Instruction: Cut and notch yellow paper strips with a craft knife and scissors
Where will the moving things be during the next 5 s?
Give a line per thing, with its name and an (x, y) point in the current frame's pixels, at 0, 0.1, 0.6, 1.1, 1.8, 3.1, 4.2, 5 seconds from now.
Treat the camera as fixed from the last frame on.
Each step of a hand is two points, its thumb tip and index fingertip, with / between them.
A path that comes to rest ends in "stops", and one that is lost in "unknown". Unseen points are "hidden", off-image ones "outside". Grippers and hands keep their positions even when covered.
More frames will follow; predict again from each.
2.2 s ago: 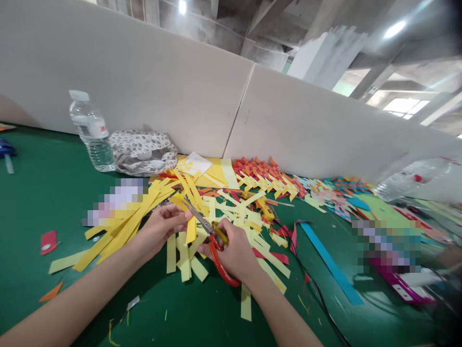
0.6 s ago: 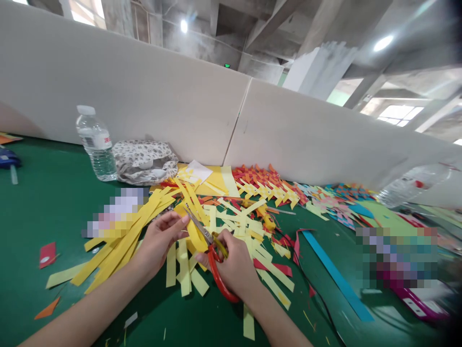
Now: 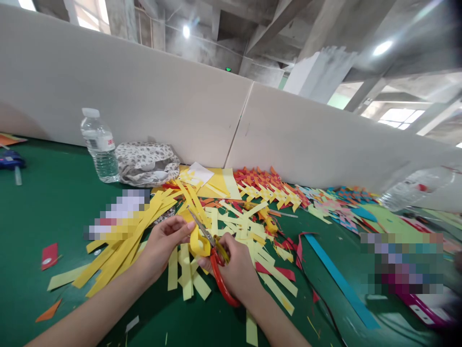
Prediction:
red and yellow handled scissors: (214, 245) (214, 245) (214, 244) (230, 237) (225, 240) (234, 233) (241, 230) (241, 229)
yellow paper strip: (198, 241) (198, 242) (199, 243) (202, 246) (200, 245) (210, 251) (215, 242) (218, 254)
left hand: (196, 225)/(189, 227) (197, 227)/(190, 229) (201, 231)/(195, 233) (199, 229)/(193, 230) (195, 222)/(191, 224) (215, 255)/(209, 257) (202, 228)/(198, 237) (158, 242)/(154, 243)
right hand: (204, 260)/(221, 254) (204, 260)/(220, 254) (205, 260)/(220, 256) (210, 245)/(222, 242) (202, 262)/(216, 244) (211, 247)/(225, 236) (219, 234)/(232, 230) (221, 233)/(232, 228)

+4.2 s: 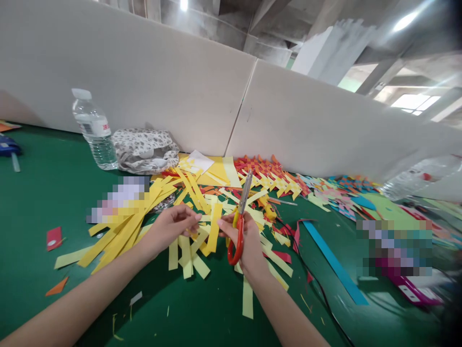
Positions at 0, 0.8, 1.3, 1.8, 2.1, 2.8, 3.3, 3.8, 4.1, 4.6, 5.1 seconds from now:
red and yellow handled scissors: (240, 216) (240, 215) (236, 217) (233, 221) (229, 223) (220, 228) (227, 223) (242, 215) (240, 215) stops
yellow paper strip: (214, 227) (217, 240) stops
yellow paper strip: hidden hidden hidden (178, 233) (205, 224) (197, 225) (198, 221) (204, 217) stops
left hand: (201, 214)/(197, 222) (158, 227)/(155, 228) unknown
right hand: (218, 220)/(231, 216) (220, 219)/(231, 215) (216, 223)/(226, 218) (212, 227)/(222, 222) (208, 234)/(221, 226) (201, 244)/(214, 232) (207, 236)/(222, 226) (219, 222)/(233, 216) (216, 224)/(231, 216) stops

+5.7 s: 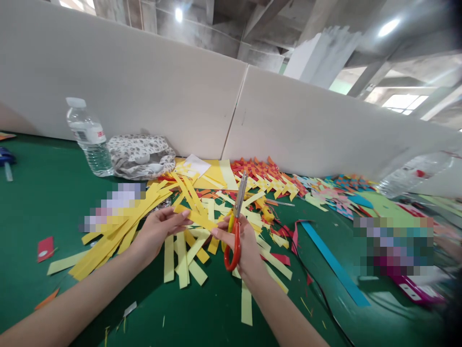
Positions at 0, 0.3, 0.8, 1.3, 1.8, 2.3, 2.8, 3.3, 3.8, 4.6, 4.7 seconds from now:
red and yellow handled scissors: (237, 219) (234, 221) (233, 222) (217, 229) (213, 233) (212, 233) (211, 232) (211, 232) (219, 227) stops
yellow paper strip: (198, 218) (197, 218) (194, 216) (192, 219) (193, 225) (193, 224) (193, 226) (193, 225) (195, 226) (193, 232) (194, 231)
left hand: (190, 212)/(186, 213) (181, 203)/(179, 203) (194, 219)/(191, 222) (192, 219)/(187, 219) (191, 219)/(188, 219) (192, 218)/(187, 219) (191, 218)/(186, 220) (190, 217)/(186, 219) (199, 226)/(192, 226) (184, 207)/(186, 211) (183, 206)/(183, 210)
right hand: (212, 231)/(227, 220) (210, 232)/(225, 221) (208, 233)/(223, 222) (207, 239)/(220, 223) (202, 246)/(215, 228) (199, 246)/(216, 232) (200, 244)/(218, 234) (200, 245)/(218, 235) (198, 243)/(216, 229) (196, 254)/(212, 233) (197, 252)/(213, 232)

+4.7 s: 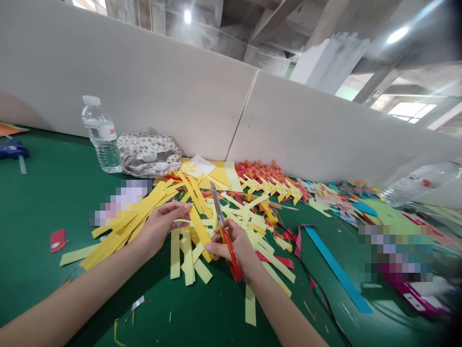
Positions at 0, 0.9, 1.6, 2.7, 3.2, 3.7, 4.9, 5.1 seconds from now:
red and yellow handled scissors: (223, 228) (232, 224) (222, 229) (220, 230) stops
yellow paper strip: (201, 230) (200, 217) (177, 196) (180, 200) (179, 200) (177, 198) stops
left hand: (191, 205)/(191, 209) (207, 232)/(203, 235) (195, 209)/(193, 212) (197, 213)/(194, 215) (196, 213)/(195, 214) (196, 213)/(195, 215) (194, 213)/(192, 215) (194, 213)/(191, 215)
right hand: (204, 250)/(219, 232) (209, 239)/(225, 227) (213, 239)/(225, 223) (210, 244)/(221, 225) (210, 245)/(221, 229) (210, 245)/(225, 235) stops

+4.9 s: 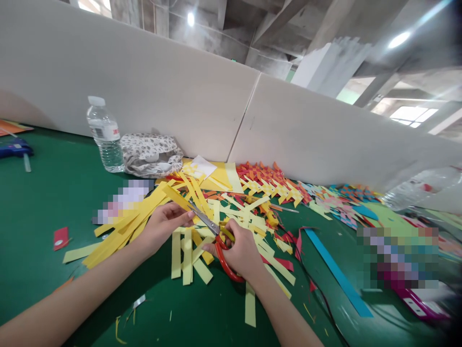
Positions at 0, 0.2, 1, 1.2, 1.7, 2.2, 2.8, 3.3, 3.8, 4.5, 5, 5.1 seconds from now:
red and yellow handled scissors: (219, 234) (220, 233) (219, 236) (219, 235) (229, 226) (229, 226) (221, 233) stops
yellow paper strip: (178, 199) (178, 198) (184, 205) (185, 204) (201, 222) (202, 219) (204, 219) (204, 222) (204, 222) (205, 227) (206, 230) (206, 231)
left hand: (196, 213)/(193, 215) (195, 213)/(193, 215) (199, 220)/(195, 220) (200, 219)/(197, 219) (211, 238)/(207, 238) (204, 222)/(200, 223) (206, 218)/(202, 222) (208, 223)/(203, 226) (207, 223)/(203, 225) (204, 224)/(200, 225) (206, 225)/(203, 227) (207, 228)/(203, 229)
right hand: (211, 247)/(226, 238) (209, 246)/(227, 239) (209, 247)/(226, 239) (209, 246)/(227, 240) (213, 237)/(225, 230) (214, 236)/(224, 226) (209, 248)/(222, 231) (210, 249)/(225, 237) (211, 247)/(228, 242) (210, 245)/(225, 235) stops

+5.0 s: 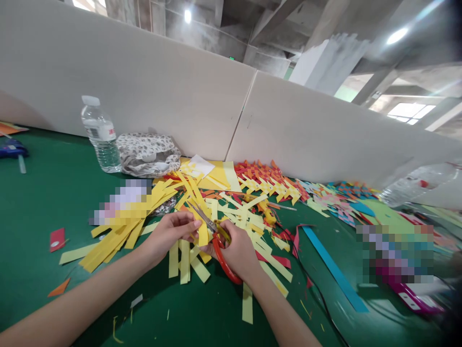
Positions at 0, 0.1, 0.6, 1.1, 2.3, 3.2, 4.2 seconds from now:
red and yellow handled scissors: (217, 232) (216, 231) (217, 231) (217, 230) (223, 228) (225, 226) (240, 218)
yellow paper strip: (202, 229) (202, 231) (204, 229) (204, 229) (202, 230) (200, 263) (208, 247)
left hand: (202, 225)/(199, 226) (204, 228)/(200, 228) (205, 228)/(201, 230) (206, 230)/(200, 231) (204, 228)/(200, 228) (204, 230)/(201, 235) (210, 245)/(208, 244)
right hand: (208, 245)/(221, 238) (209, 245)/(221, 238) (212, 243)/(222, 238) (214, 243)/(223, 238) (202, 248)/(217, 232) (204, 243)/(216, 231) (216, 228)/(228, 222)

